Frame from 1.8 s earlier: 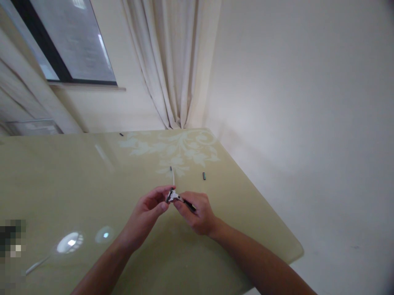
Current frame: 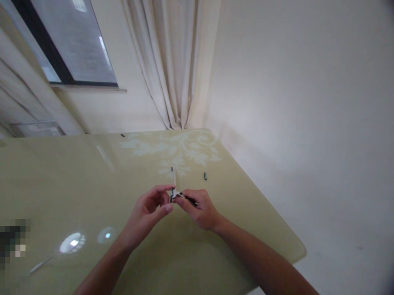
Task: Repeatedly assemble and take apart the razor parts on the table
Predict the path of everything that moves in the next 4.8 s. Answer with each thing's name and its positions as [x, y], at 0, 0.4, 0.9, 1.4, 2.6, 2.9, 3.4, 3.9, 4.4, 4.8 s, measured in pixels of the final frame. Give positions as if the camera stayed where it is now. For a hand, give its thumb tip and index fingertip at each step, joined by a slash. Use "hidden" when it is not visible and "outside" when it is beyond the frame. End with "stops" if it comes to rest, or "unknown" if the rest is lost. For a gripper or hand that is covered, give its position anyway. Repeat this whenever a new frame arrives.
black and silver razor handle: [185, 198] [186, 197] [197, 176] [218, 176] hidden hidden [218, 179] stops
white toothbrush with dark bristles: [174, 181] [174, 181] [174, 181] [173, 188] [231, 160] [221, 164] [185, 190] [187, 187] [182, 191] [178, 192]
green and black razor cartridge: [171, 196] [173, 194] [187, 174] [211, 165] hidden hidden [214, 167] stops
green and black razor cartridge: [205, 176] [205, 176] [205, 176] [205, 176] [203, 176] [192, 183] [170, 200] [180, 206] [167, 194] [166, 194]
left hand: [173, 203]/[174, 190] [174, 201]/[176, 188] [178, 205]/[179, 189] [176, 204]/[174, 204] [203, 179]/[202, 172] [193, 186]/[190, 178] [177, 203]/[170, 192] [179, 207]/[178, 201] [167, 198]/[168, 186] [166, 196]/[167, 186]
right hand: [176, 201]/[183, 211] [177, 200]/[185, 211] [192, 179]/[193, 179] [213, 168]/[214, 172] [219, 160]/[216, 168] [206, 163]/[205, 172] [172, 197]/[175, 201] [177, 198]/[180, 201] [185, 187]/[179, 197] [182, 193]/[179, 199]

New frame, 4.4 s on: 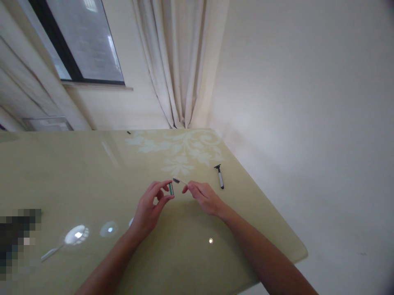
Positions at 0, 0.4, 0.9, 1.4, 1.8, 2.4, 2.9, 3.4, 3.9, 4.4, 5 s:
right hand: [188, 184]/[182, 194] [185, 189]/[182, 196] [186, 190]/[182, 197] stops

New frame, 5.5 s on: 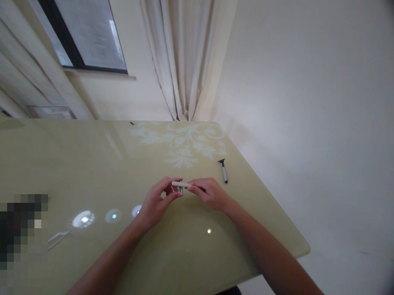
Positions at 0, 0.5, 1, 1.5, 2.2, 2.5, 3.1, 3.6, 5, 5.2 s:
green and black razor cartridge: [180, 188] [175, 181] [175, 185] [175, 182] [169, 178] [173, 183] [173, 178] stops
left hand: [181, 191]/[182, 180] [176, 187]/[179, 175] [175, 187]/[176, 177] [175, 186]/[176, 176] [171, 183]/[172, 172] [173, 185]/[175, 174] [174, 184]/[175, 174] [172, 184]/[173, 173] stops
right hand: [189, 187]/[188, 192] [191, 187]/[188, 187] [189, 186]/[187, 188] [189, 184]/[187, 188] [190, 183]/[186, 185] [190, 181]/[186, 182] [188, 184]/[184, 186] [188, 184]/[184, 187] [186, 185]/[184, 190] [186, 184]/[184, 190]

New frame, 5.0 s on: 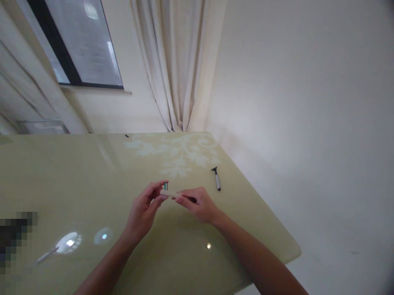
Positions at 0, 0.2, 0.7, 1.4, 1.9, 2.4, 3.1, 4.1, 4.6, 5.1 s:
white toothbrush with dark bristles: [179, 196] [183, 189] [182, 189] [180, 191] [179, 194] [180, 193] [223, 165] [223, 170] stops
green and black razor cartridge: [166, 188] [165, 189] [168, 190] [167, 191] [168, 188] [169, 188] [203, 178] [202, 179] [199, 179] [197, 178]
left hand: [165, 193]/[167, 182] [165, 192]/[167, 183] [168, 194]/[169, 184] [167, 193]/[168, 184] [168, 194]/[169, 184] [168, 194]/[169, 184] [202, 181]/[202, 175] [202, 182]/[201, 177] [201, 182]/[198, 177] [199, 181]/[196, 176]
right hand: [179, 194]/[178, 199] [180, 193]/[179, 200] [180, 193]/[178, 200] [180, 192]/[180, 200] [180, 194]/[182, 204] [180, 193]/[185, 203] [222, 166]/[220, 167] [218, 171]/[221, 173] [217, 170]/[219, 172] [224, 169]/[224, 167]

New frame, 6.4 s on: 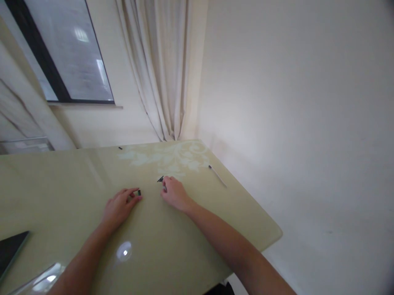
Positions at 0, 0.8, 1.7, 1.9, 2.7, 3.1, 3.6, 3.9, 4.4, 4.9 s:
black and silver razor handle: [164, 184] [154, 189] [154, 189] [154, 189] [154, 188] [157, 183] [172, 187] [171, 195] [171, 197] [189, 174]
white toothbrush with dark bristles: [218, 177] [216, 174] [168, 184] stops
green and black razor cartridge: [160, 179] [151, 179] [151, 179] [151, 179] [151, 178] [158, 169] [165, 185] [162, 196] [163, 197] [176, 192]
left hand: [139, 194]/[139, 191] [156, 194]/[156, 188] [157, 201]/[152, 203] [154, 202]/[146, 210] [155, 198]/[148, 206] [155, 197]/[151, 205] [159, 198]/[160, 189] [164, 205]/[164, 192] [165, 209]/[165, 196] [178, 199]/[176, 188]
right hand: [165, 190]/[163, 187] [219, 178]/[216, 175] [173, 191]/[177, 188] [175, 188]/[178, 189] [173, 191]/[174, 191] [171, 185]/[171, 192] [170, 189]/[166, 203] [168, 198]/[169, 212] [167, 200]/[174, 210] [188, 169]/[182, 182]

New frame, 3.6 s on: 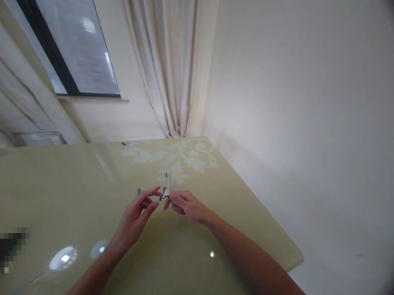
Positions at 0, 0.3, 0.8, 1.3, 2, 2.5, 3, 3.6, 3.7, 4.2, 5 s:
black and silver razor handle: [171, 197] [169, 207] [169, 209] [192, 180] [215, 168] [194, 177] [182, 188] [182, 194] [179, 200] [174, 214] [174, 199]
green and black razor cartridge: [163, 193] [159, 205] [160, 207] [177, 199] [201, 179] stops
green and black razor cartridge: [139, 192] [139, 192] [139, 192] [139, 192] [139, 192] [139, 192] [151, 192] [166, 200] [165, 204] [164, 214] [160, 199]
left hand: [158, 203]/[161, 192] [164, 212]/[165, 195] [165, 216]/[165, 200] [180, 204]/[178, 191] [201, 186]/[198, 177] [141, 194]/[134, 184] [153, 196]/[149, 188] [159, 197]/[167, 196] [163, 200]/[169, 202] [168, 208]/[172, 203] [161, 207]/[161, 193]
right hand: [170, 195]/[165, 209] [167, 205]/[169, 220] [166, 208]/[174, 218] [191, 172]/[185, 186] [214, 158]/[206, 168] [191, 170]/[186, 183] [175, 187]/[174, 196] [168, 204]/[170, 200] [169, 206]/[170, 202] [170, 212]/[165, 205] [172, 201]/[167, 201]

